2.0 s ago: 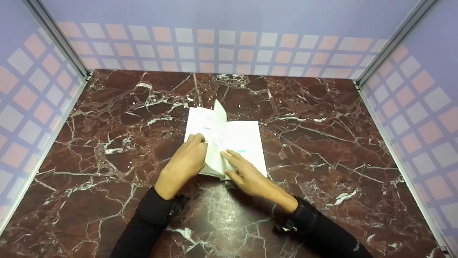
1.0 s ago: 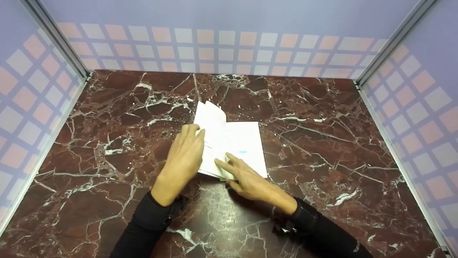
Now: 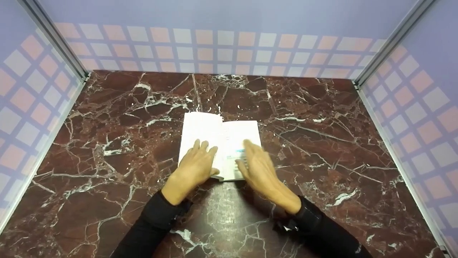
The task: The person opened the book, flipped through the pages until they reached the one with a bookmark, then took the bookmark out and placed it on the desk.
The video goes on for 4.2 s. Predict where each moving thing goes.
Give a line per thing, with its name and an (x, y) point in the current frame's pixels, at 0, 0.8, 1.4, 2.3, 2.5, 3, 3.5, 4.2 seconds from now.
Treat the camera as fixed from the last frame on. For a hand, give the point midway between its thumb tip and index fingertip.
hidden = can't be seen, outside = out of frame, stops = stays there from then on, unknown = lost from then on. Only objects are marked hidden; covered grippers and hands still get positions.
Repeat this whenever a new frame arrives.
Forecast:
left hand: (215, 156) (211, 165) (211, 164) (209, 153) (208, 153) (206, 151) (195, 150) (188, 146)
right hand: (238, 149) (243, 160) (235, 154) (237, 141) (233, 144) (225, 152) (221, 160) (222, 166)

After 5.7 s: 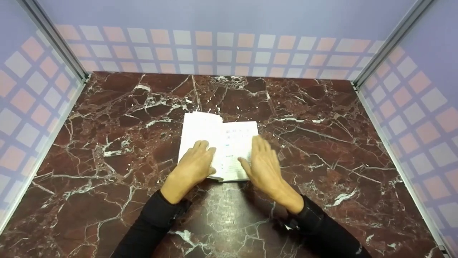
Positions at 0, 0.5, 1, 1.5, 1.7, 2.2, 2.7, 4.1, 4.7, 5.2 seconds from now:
left hand: (212, 160) (211, 160) (211, 160) (210, 161) (211, 160) (210, 160) (210, 158) (194, 150) (190, 141) (213, 152)
right hand: (243, 144) (244, 155) (242, 162) (236, 154) (236, 148) (251, 132) (238, 140) (219, 166) (222, 169) (223, 168)

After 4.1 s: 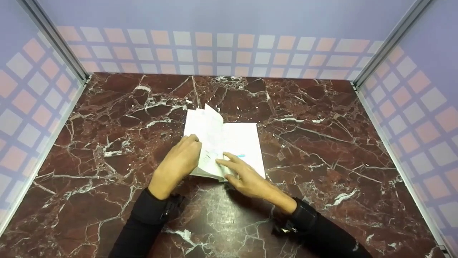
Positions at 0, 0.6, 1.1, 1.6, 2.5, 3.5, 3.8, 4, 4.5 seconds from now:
left hand: (194, 150) (190, 141) (213, 152) (214, 162) (210, 166) (214, 165) (216, 165) (217, 164) (216, 157)
right hand: (219, 166) (222, 168) (223, 168) (223, 167) (245, 161) (236, 158) (233, 151) (241, 143) (245, 136)

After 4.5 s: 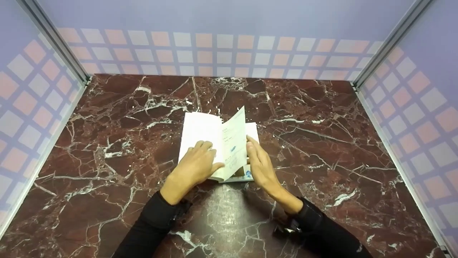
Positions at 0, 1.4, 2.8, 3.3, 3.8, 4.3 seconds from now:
gold bookmark: (240, 172) (240, 172) (240, 172) (240, 172) (240, 172) (230, 151)
left hand: (216, 158) (195, 150) (207, 160) (204, 161) (203, 165) (203, 165)
right hand: (245, 137) (217, 166) (224, 166) (240, 152) (239, 163) (234, 157)

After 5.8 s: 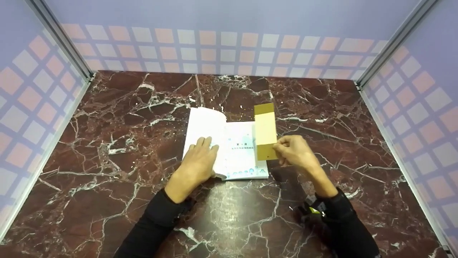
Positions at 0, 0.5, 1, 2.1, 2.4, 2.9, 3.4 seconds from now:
paperback book with white pages: (225, 147) (227, 147) (228, 148) (231, 147) (231, 147) (237, 147) (241, 147)
gold bookmark: (266, 132) (287, 133) (289, 143) (287, 147) stops
left hand: (213, 160) (216, 158) (221, 161) (222, 163) (223, 163) (230, 160) (248, 163)
right hand: (271, 147) (294, 147) (298, 154) (299, 159) (299, 155) (300, 137) (300, 137)

